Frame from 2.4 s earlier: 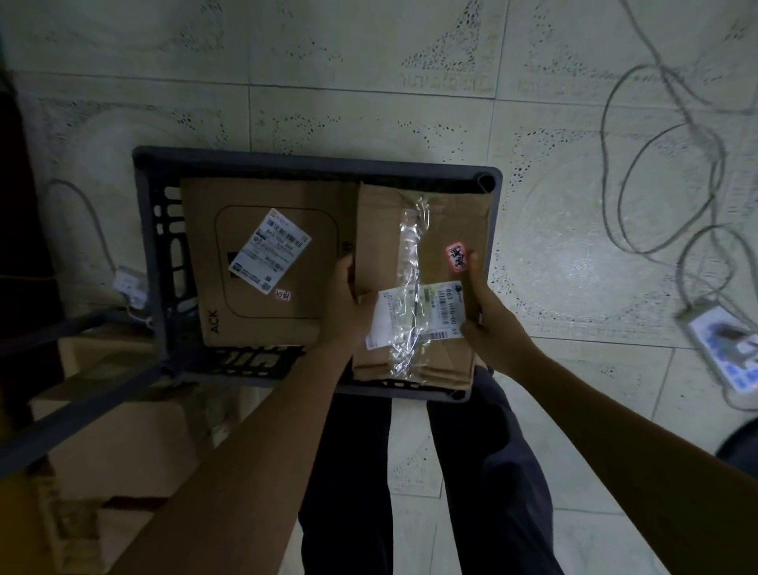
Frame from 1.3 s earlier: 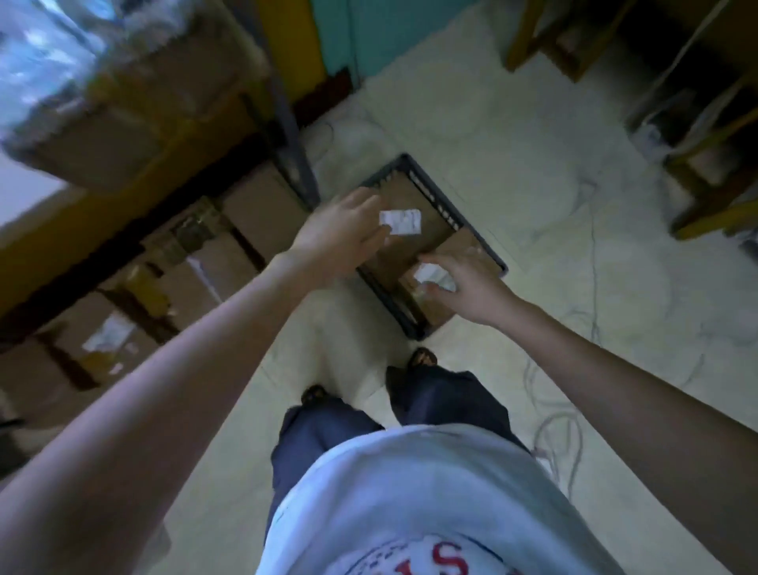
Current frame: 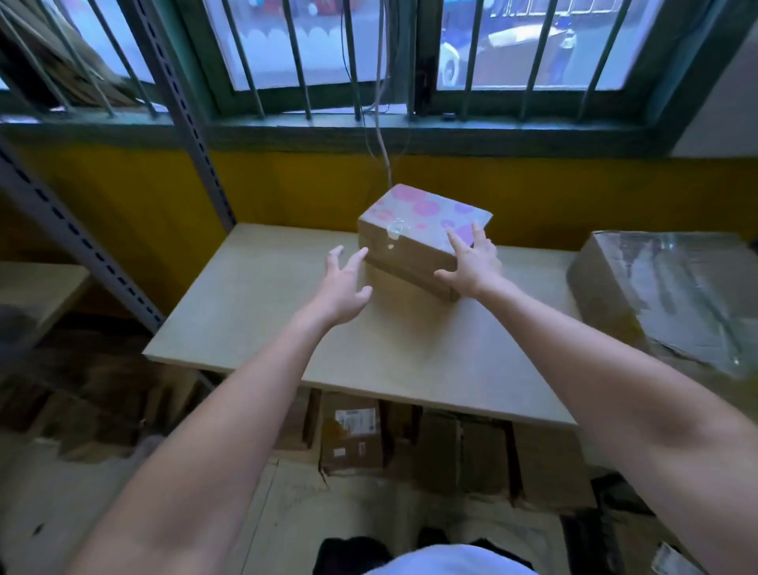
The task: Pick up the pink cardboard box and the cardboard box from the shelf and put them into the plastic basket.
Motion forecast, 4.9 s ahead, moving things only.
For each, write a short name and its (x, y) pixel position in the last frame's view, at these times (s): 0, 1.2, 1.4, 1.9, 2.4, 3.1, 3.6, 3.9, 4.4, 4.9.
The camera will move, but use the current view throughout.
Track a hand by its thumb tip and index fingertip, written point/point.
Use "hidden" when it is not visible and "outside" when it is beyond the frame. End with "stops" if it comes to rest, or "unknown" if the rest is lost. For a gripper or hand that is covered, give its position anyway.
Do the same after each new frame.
pink patterned cardboard box: (422, 237) (437, 251) (442, 247) (439, 236) stops
large box with yellow tape and blue sticker: (669, 302) (669, 302) (669, 302) (669, 302) (669, 302) (693, 304) (601, 329) (628, 330) (714, 336) (739, 315)
left hand: (367, 286)/(362, 249) (390, 222)/(387, 215) (396, 245)/(390, 236) (393, 241)/(383, 245) (542, 271)/(550, 236) (670, 272)/(650, 248) (623, 329)/(612, 285) (596, 342)/(574, 301) (663, 356)/(610, 307) (669, 329)/(621, 284)
right hand: (437, 271)/(448, 229) (489, 246)/(493, 215) (488, 233)/(511, 207) (477, 251)/(503, 237) (566, 284)/(591, 246) (748, 287)/(754, 238) (733, 369)/(740, 331) (734, 387)/(735, 345) outside outside

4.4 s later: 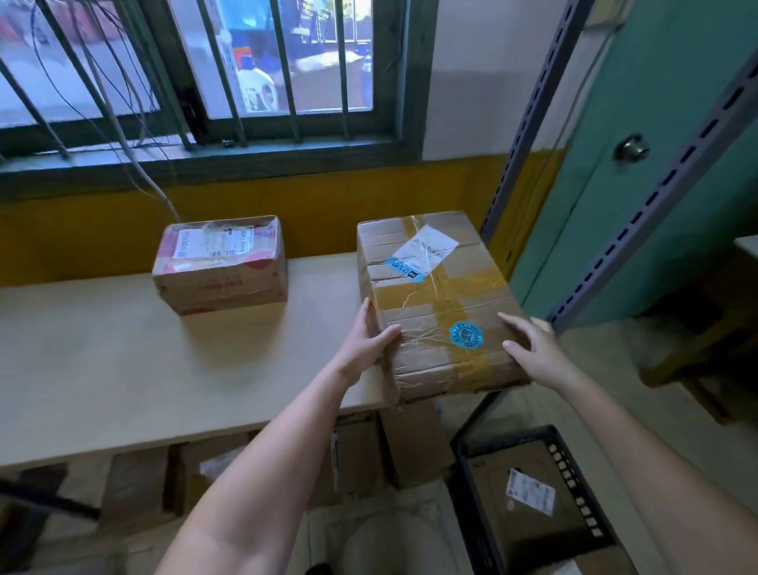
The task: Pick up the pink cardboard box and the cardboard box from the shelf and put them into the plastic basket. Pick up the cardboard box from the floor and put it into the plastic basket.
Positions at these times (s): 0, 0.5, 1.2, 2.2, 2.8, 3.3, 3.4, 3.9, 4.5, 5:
large box with yellow tape and blue sticker: (441, 302) (442, 282) (436, 301) stops
glossy taped box with white label: hidden hidden (28, 563) (132, 504) (144, 506) (132, 522) (133, 518) (139, 525) (128, 517) (95, 563)
left hand: (401, 329)/(370, 297) (399, 306)/(370, 276) (200, 509)/(219, 486) (124, 521)/(106, 515) (109, 521)/(111, 510) (100, 525)/(102, 516) (102, 524)/(101, 514) (127, 537)/(139, 525) (126, 534)/(101, 523) (82, 569)/(58, 553)
right hand: (502, 339)/(494, 312) (502, 340)/(501, 315) (265, 549)/(252, 501) (141, 521)/(143, 496) (128, 511)/(168, 475) (120, 519)/(143, 497) (129, 523)/(147, 498) (120, 542)/(151, 491) (150, 523)/(159, 478) outside/(127, 534)

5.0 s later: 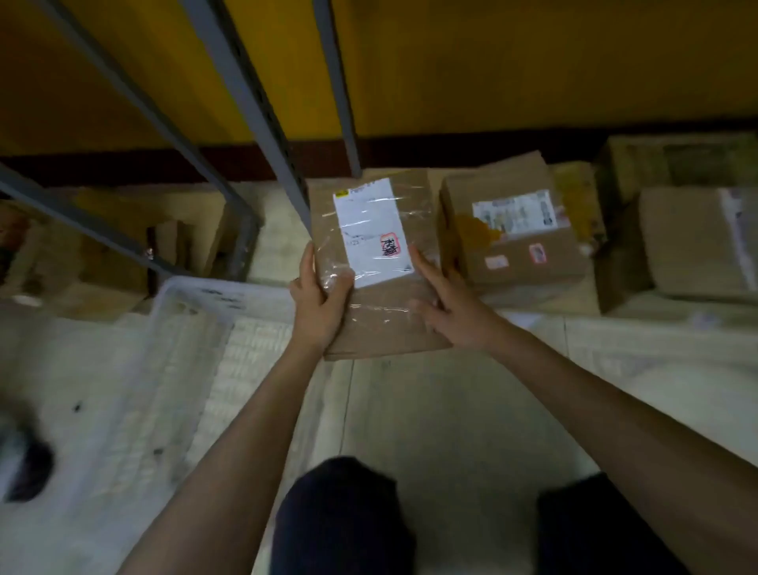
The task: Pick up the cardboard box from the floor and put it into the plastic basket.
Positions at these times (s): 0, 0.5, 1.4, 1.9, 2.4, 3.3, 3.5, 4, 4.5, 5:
glossy taped box with white label: (377, 263) outside outside outside outside outside stops

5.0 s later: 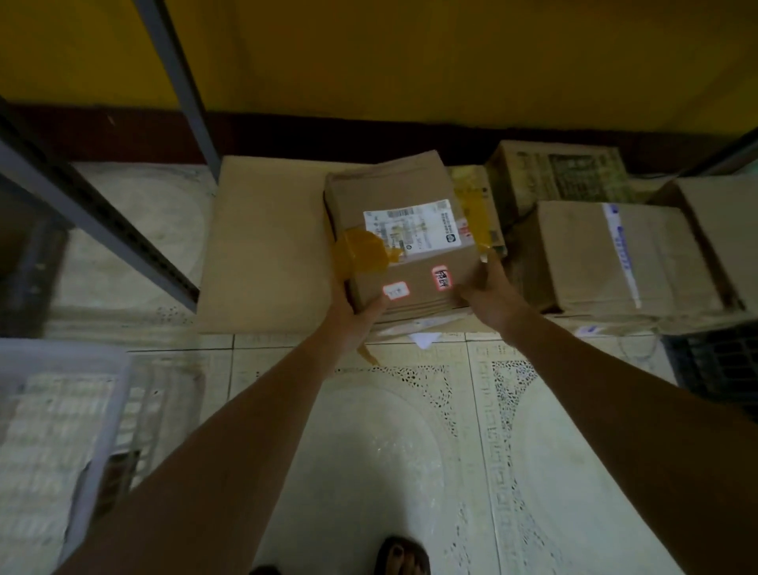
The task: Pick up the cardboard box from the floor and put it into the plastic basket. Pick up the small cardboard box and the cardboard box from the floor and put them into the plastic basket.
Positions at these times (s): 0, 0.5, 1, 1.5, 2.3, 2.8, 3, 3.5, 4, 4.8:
cardboard box with orange tape patch: (405, 241) (371, 319) hidden hidden outside outside outside outside outside outside
left hand: (390, 295)/(361, 270) (224, 444)/(234, 346) unknown
right hand: (451, 292)/(472, 247) (352, 555)/(445, 375) unknown

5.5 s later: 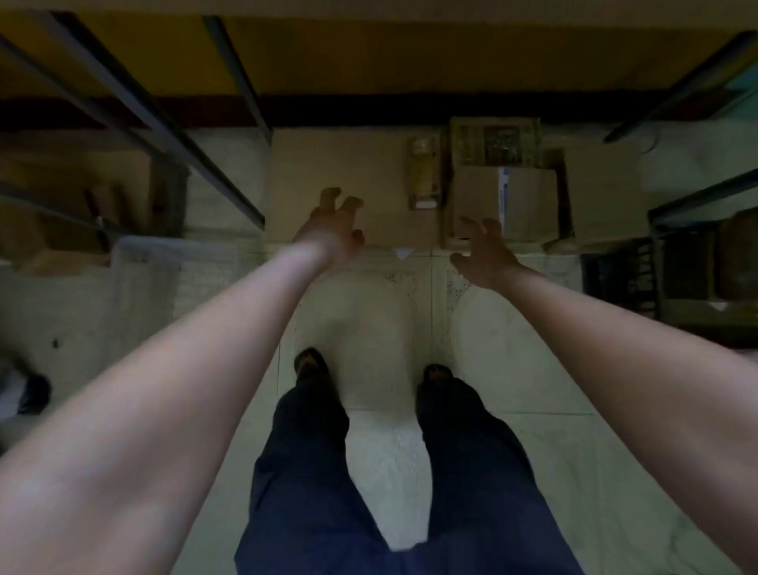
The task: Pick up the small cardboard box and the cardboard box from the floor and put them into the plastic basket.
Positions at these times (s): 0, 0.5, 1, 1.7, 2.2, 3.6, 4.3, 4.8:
small box with yellow tape: (424, 172) (423, 171) (400, 185) (378, 178) (389, 183) (358, 154) stops
cardboard box with purple-white tape: (503, 205) (503, 205) (503, 205) (503, 205) (503, 205) (475, 218) (454, 217) (439, 223)
left hand: (358, 228)/(357, 195) (373, 203)/(381, 180) (366, 202)/(357, 184) (340, 189)/(333, 185) (363, 198)/(344, 177) (429, 185)/(439, 188) (414, 187)/(408, 165) (396, 172)/(395, 169)
right hand: (451, 251)/(462, 212) (397, 202)/(415, 183) (400, 206)/(406, 191) (389, 194)/(395, 187) (399, 192)/(419, 185) (533, 200)/(538, 191) (536, 188)/(529, 177) (496, 195)/(489, 187)

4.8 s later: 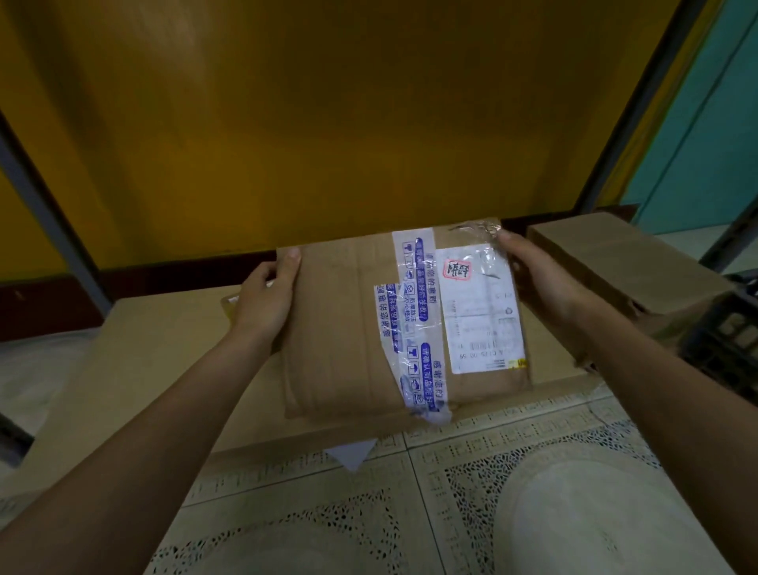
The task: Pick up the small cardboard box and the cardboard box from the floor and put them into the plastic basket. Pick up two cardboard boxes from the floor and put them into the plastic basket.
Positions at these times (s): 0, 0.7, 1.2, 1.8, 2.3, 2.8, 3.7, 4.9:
cardboard box with purple-white tape: (403, 322) (651, 247) hidden hidden hidden outside hidden hidden
left hand: (293, 245)/(297, 260) (467, 194)/(483, 213) unknown
right hand: (491, 234)/(468, 243) outside unknown

